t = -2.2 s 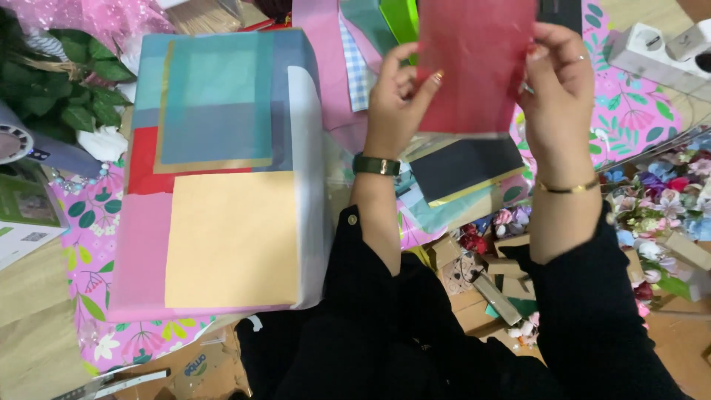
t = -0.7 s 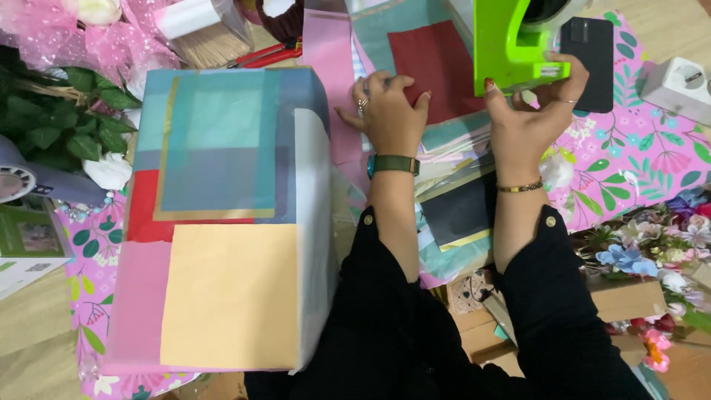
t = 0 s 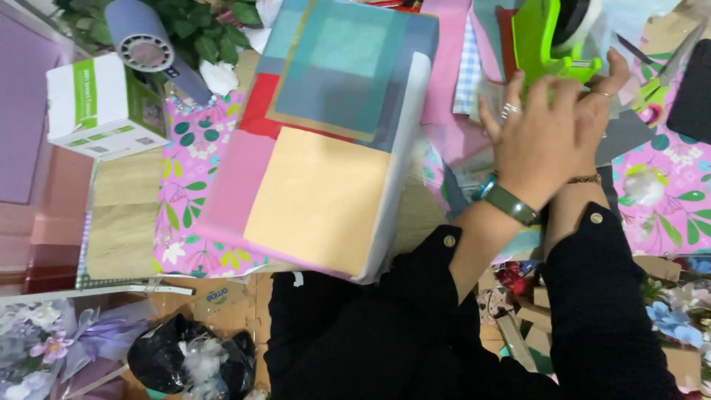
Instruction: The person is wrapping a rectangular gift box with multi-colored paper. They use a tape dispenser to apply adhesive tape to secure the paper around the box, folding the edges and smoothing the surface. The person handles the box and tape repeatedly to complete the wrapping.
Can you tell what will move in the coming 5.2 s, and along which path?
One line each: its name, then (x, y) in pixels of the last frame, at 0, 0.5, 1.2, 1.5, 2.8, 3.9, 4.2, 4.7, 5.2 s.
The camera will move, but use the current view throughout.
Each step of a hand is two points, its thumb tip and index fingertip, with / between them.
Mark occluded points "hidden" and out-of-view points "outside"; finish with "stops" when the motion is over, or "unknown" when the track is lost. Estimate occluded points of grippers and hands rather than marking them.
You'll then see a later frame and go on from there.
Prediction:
gift box covered in multi-colored paper: (322, 128) (322, 128) (322, 126) (332, 123) (367, 131) (357, 129) stops
green tape dispenser: (553, 39) (541, 62) stops
left hand: (582, 119)/(583, 84) (399, 204)/(369, 164) (258, 183)/(253, 131) (276, 202)/(268, 142) (296, 137)/(310, 103) (295, 130)/(307, 99) (303, 136)/(295, 100) (313, 139)/(317, 106) (307, 140)/(296, 111)
right hand: (575, 76)/(609, 55) (585, 66)/(597, 53) (383, 203)/(399, 140) (411, 200)/(414, 126) (336, 220)/(330, 160) (331, 185)/(341, 133) (329, 183)/(336, 131) (344, 184)/(337, 132) (334, 186)/(341, 134)

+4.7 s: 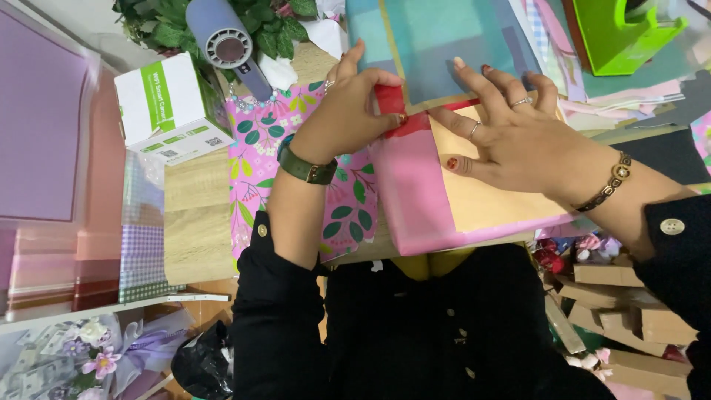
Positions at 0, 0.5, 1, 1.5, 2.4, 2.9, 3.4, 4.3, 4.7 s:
left hand: (400, 122)/(402, 89) (396, 123)/(384, 95) (407, 125)/(390, 86) (404, 124)/(389, 80) (403, 123)/(403, 97) (404, 121)/(401, 101) (405, 122)/(402, 104) (405, 122)/(404, 99) (404, 123)/(393, 91)

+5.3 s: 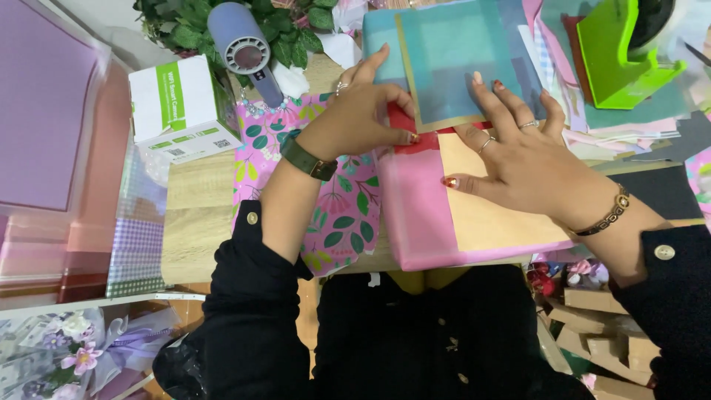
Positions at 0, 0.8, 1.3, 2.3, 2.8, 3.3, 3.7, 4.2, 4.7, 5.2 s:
piece of clear tape: hidden hidden hidden hidden (414, 130) (420, 150) (434, 147) (439, 127) (632, 153) outside
left hand: (411, 142)/(411, 125) (409, 144)/(407, 137) (412, 136)/(395, 111) (405, 127)/(407, 124) (387, 113)/(400, 110) (415, 154)/(418, 113) (412, 147)/(417, 112) (447, 167)/(418, 117) (588, 315)/(591, 279) outside
right hand: (452, 183)/(462, 138) (453, 186)/(459, 138) (452, 187)/(459, 140) (430, 144)/(427, 121) (422, 134)/(415, 130) (428, 152)/(424, 146) (446, 158)/(438, 154) (447, 123)/(446, 118) (632, 165)/(675, 136) outside

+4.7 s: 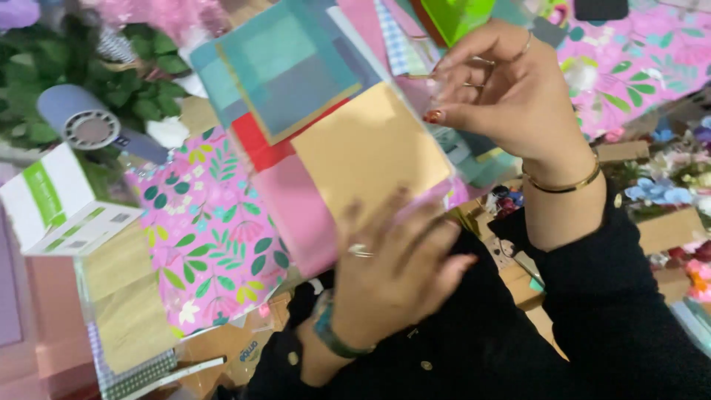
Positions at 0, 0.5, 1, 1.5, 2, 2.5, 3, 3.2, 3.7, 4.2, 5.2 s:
piece of clear tape: (429, 98) (611, 84) (576, 77) (573, 81) (578, 76) (574, 76) hidden hidden hidden hidden hidden
left hand: (461, 254)/(444, 222) (585, 150)/(588, 124) (589, 138)/(583, 87) (581, 148)/(570, 100) (583, 153)/(578, 95) (580, 151)/(568, 105) (574, 164)/(578, 116) (577, 210)/(570, 155) (353, 176)/(318, 135) (284, 166)/(291, 143) (294, 198)/(302, 174)
right hand: (437, 107)/(448, 71) (622, 79)/(624, 72) (584, 84)/(583, 75) (578, 83)/(583, 75) (582, 78)/(587, 67) (585, 73)/(586, 71) (591, 61)/(592, 65) (582, 59)/(584, 53) (385, 140)/(369, 120) (383, 149)/(364, 127) (352, 187)/(340, 147)

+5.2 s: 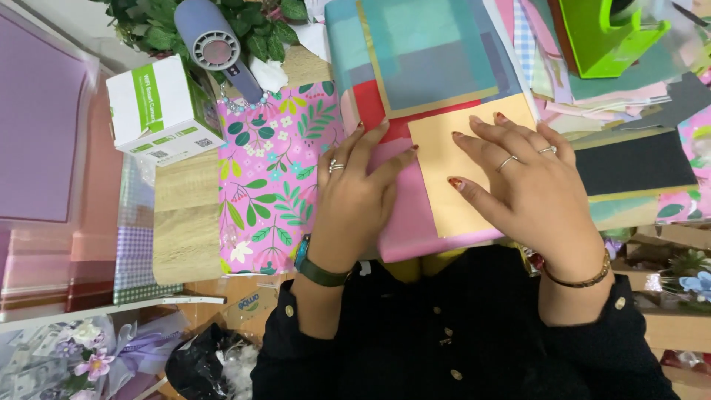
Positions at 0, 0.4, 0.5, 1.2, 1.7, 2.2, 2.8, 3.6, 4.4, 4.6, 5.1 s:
left hand: (392, 175)/(409, 155) (384, 187)/(404, 187) (392, 201)/(415, 203) (400, 209)/(432, 209) (414, 223)/(430, 211) (414, 222)/(434, 218) (405, 219)/(424, 218) (404, 220)/(430, 201) (404, 219)/(428, 202) stops
right hand: (459, 184)/(459, 139) (462, 183)/(463, 144) (463, 183)/(462, 143) (474, 207)/(465, 188) (462, 190)/(457, 183) (462, 192)/(455, 188) (422, 234)/(445, 208) (451, 212)/(445, 213) (446, 207)/(445, 220) (448, 208)/(446, 219) (450, 206)/(451, 219)

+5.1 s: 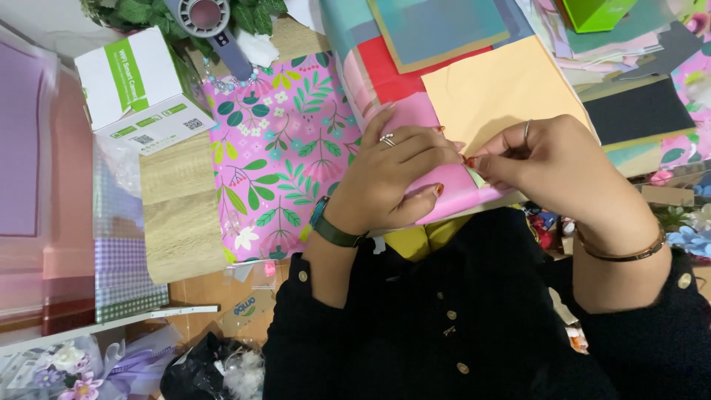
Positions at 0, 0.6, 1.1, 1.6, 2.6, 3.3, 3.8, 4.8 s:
piece of clear tape: (464, 159) (465, 160) (484, 168) (509, 187) (637, 168) outside outside outside
left hand: (435, 182)/(455, 163) (435, 183)/(454, 164) (435, 182)/(460, 161) (431, 184)/(461, 177) (687, 244)/(694, 209) outside outside (683, 91)/(706, 77)
right hand: (477, 163)/(479, 177) (482, 163)/(478, 175) (495, 178)/(498, 181) (522, 196)/(523, 199) (652, 168)/(649, 168) outside outside outside

